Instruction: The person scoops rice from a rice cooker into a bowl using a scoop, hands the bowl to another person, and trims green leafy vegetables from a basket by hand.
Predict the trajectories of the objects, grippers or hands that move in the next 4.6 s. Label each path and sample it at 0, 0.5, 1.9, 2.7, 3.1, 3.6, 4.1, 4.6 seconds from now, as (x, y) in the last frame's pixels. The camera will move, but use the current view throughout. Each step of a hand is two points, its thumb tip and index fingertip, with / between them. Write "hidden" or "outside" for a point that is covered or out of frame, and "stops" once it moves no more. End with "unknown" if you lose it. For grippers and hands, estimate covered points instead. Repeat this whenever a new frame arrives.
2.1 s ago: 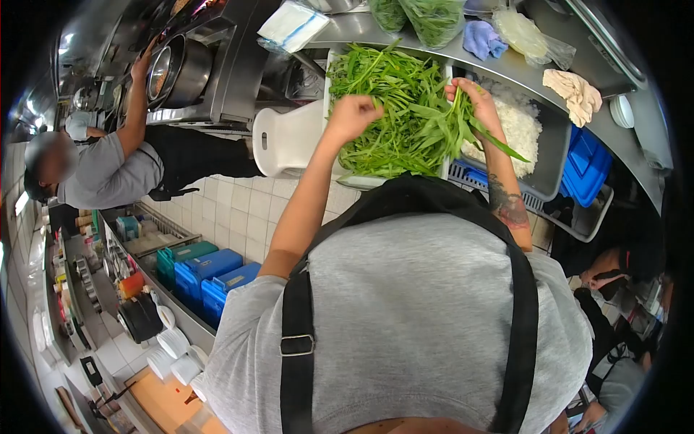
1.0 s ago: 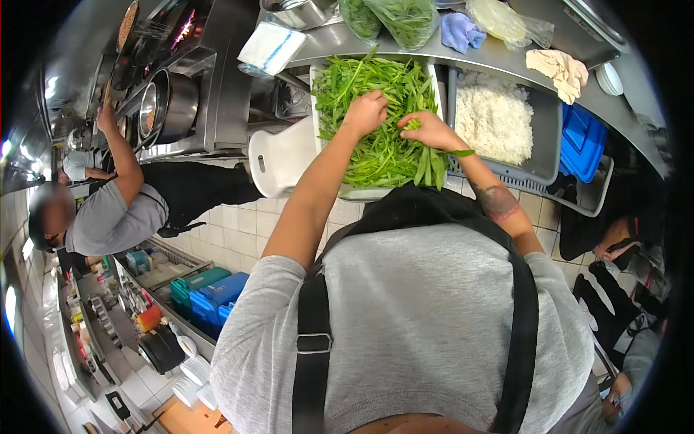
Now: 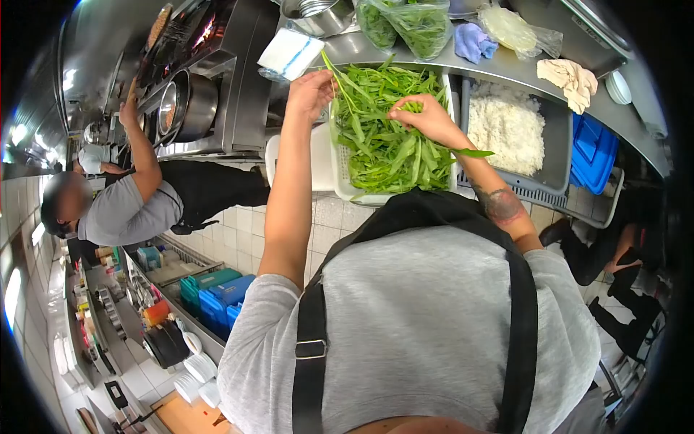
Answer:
bunch of long leafy green stalks: (421, 141) (407, 138) (437, 128) (459, 123) (485, 118) (495, 152) (483, 147) (482, 160)
large clear bag full of greens: (422, 27) (422, 27) (422, 27) (422, 27) (422, 27) (425, 4) (416, 16) (413, 9)
left hand: (330, 72)/(329, 74) (367, 90)/(368, 95) (403, 92)/(404, 99) (415, 159)/(404, 154) (403, 71)/(383, 68) outside (417, 15)/(398, 8) (299, 53)/(293, 53)
right hand: (393, 116)/(393, 117) (389, 116)/(390, 109) (411, 94)/(412, 99) (458, 79)/(451, 82) (489, 89)/(485, 76) (498, 125)/(496, 110) (486, 119)/(482, 107) (493, 130)/(492, 126)

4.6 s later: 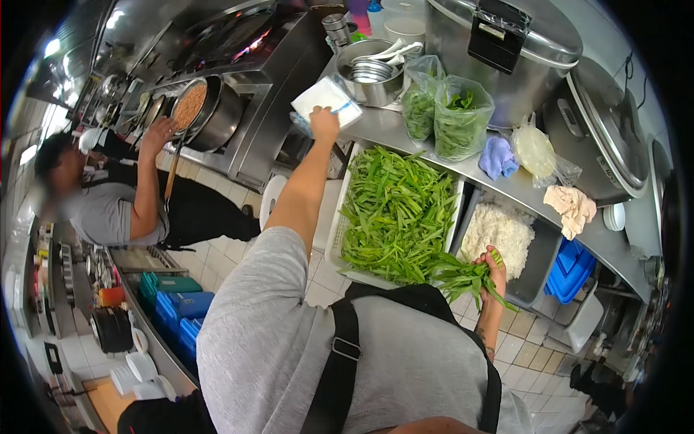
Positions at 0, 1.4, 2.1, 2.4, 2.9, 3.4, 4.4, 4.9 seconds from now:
bunch of long leafy green stalks: (468, 276) (353, 121) (346, 121) (345, 118) (428, 139) (444, 245) (425, 275) (437, 267)
clear plastic bag: hidden (327, 87) (324, 82) (327, 76) (389, 82) (406, 183) (395, 224) (415, 245)
left hand: (336, 115)/(331, 111) (332, 97)/(327, 95) (321, 130)/(311, 113) (332, 124)/(336, 116) (358, 117)/(344, 106) (348, 188)/(378, 196) (388, 247)/(388, 243) (397, 260)/(387, 258)
right hand: (488, 252)/(488, 247) (330, 103)/(337, 97) (340, 89)/(349, 88) (341, 82)/(348, 79) (448, 82)/(440, 85) (463, 205)/(460, 209) (401, 254)/(413, 247) (445, 224)/(438, 219)

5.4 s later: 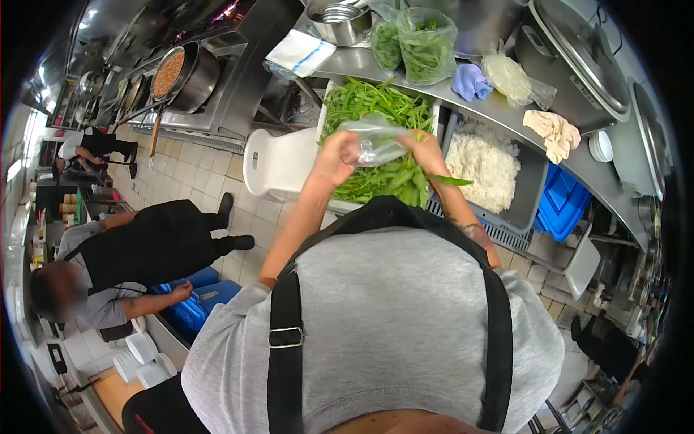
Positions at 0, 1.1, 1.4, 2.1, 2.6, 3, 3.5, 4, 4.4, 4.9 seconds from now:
bunch of long leafy green stalks: (408, 174) (425, 145) (426, 141) (410, 165) (390, 149) (341, 56) (352, 53) stops
clear plastic bag: (376, 142) (423, 114) (432, 129) (421, 157) (391, 134) (346, 37) (353, 46) (349, 49) stops
small bunch of leafy green stalks: hidden hidden hidden hidden hidden hidden hidden (384, 108) (381, 91) (383, 113)
left hand: (352, 135)/(357, 132) (400, 135)/(387, 130) (415, 141)/(409, 140) (404, 150)/(403, 146) (374, 115)/(372, 110) (317, 22)/(310, 20) (337, 48)/(332, 47) (354, 122)/(351, 120) (389, 129)/(392, 130) (390, 126)/(399, 122)
right hand: (400, 136)/(400, 136) (432, 110)/(424, 99) (446, 105)/(438, 105) (414, 154)/(415, 153) (412, 125)/(411, 123) (443, 102)/(440, 94) (403, 146)/(404, 141) (391, 117)/(396, 115) (406, 95)/(410, 95) (395, 136)/(393, 132)

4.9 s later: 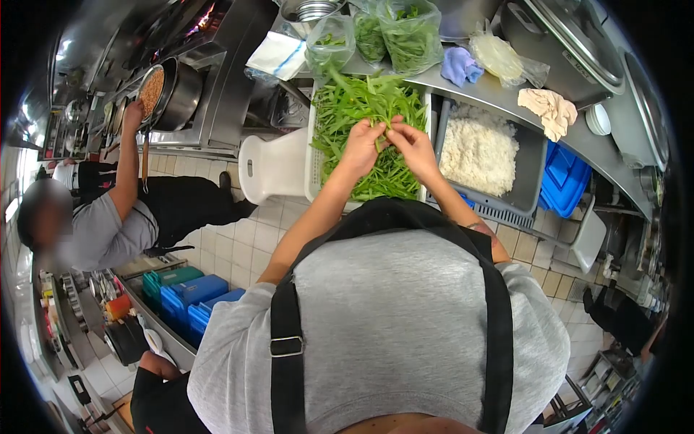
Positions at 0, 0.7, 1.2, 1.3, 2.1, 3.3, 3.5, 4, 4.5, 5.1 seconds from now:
small bunch of leafy green stalks: (374, 111) (370, 121) (370, 129) (371, 128) (400, 142) (403, 161) (407, 155) (401, 161) (404, 151) (410, 151)
left hand: (383, 124)/(391, 118) (377, 138)/(381, 140) (374, 140)/(366, 132) (371, 140)/(360, 130) (339, 139)/(334, 131) (352, 138)/(351, 136) (340, 135)/(337, 136) (375, 129)/(351, 127) (379, 128)/(355, 127) (380, 142)/(365, 139)
right hand: (389, 133)/(386, 129) (381, 141)/(379, 141) (388, 130)/(387, 132) (387, 136)/(388, 140) (407, 123)/(399, 126) (388, 142)/(387, 138) (403, 128)/(398, 132) (392, 143)/(385, 145) (383, 137)/(383, 132) (390, 129)/(392, 128)

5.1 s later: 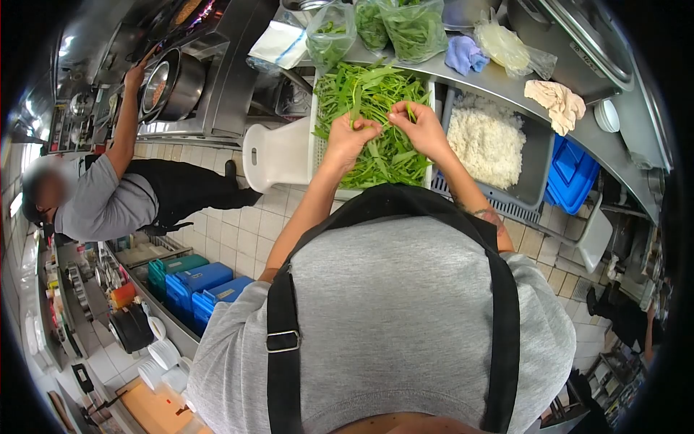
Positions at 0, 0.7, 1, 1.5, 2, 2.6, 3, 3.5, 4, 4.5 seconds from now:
small bunch of leafy green stalks: (410, 139) (418, 137) (402, 150) (405, 158) (445, 137) (444, 157) (415, 140) (402, 139) (409, 145) (443, 143)
left hand: (379, 130)/(364, 126) (381, 151)/(371, 145) (384, 154)/(378, 152) (389, 148)/(386, 155) (374, 131)/(370, 122) (363, 89)/(364, 88) (363, 95)/(364, 94) (368, 109)/(373, 110) (377, 125)/(380, 126) (369, 144)/(364, 136)
right hand: (390, 116)/(392, 116) (415, 107)/(409, 103) (383, 146)/(377, 129) (400, 142)/(397, 139) (452, 108)/(444, 112) (435, 127)/(437, 130) (396, 109)/(394, 111) (380, 114)/(380, 112) (393, 118)/(391, 119) (444, 112)/(438, 113)

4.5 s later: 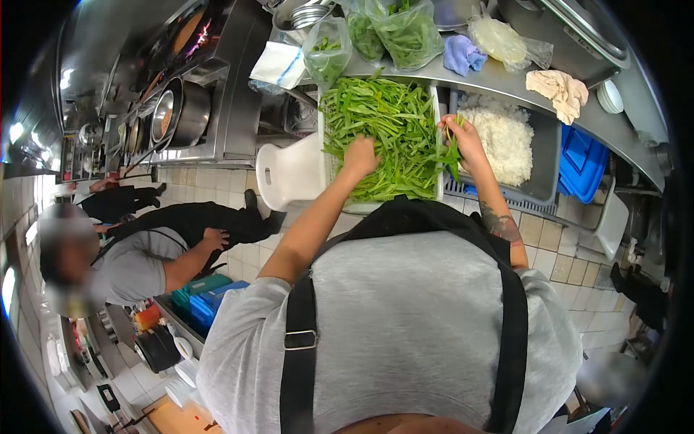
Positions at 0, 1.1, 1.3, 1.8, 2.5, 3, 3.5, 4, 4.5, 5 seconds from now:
small bunch of leafy green stalks: (450, 150) (425, 139) (410, 136) (413, 140) (411, 136) (436, 131) (417, 144) (415, 162) (447, 157) (429, 167)
left hand: (378, 157)/(372, 149) (314, 93)/(316, 85) (330, 102)/(332, 94) (358, 100)/(358, 94) (371, 104)/(372, 97) (328, 101)/(332, 97) (384, 122)/(385, 117) (399, 144)/(397, 140) (384, 137)/(387, 131) (371, 113)/(373, 110)
right hand: (447, 118)/(442, 119) (404, 108)/(400, 111) (379, 110)/(377, 108) (390, 119)/(393, 114) (405, 99)/(402, 99) (430, 97)/(429, 91) (395, 122)/(395, 118) (413, 134)/(410, 135) (448, 131)/(443, 131) (413, 149)/(419, 145)

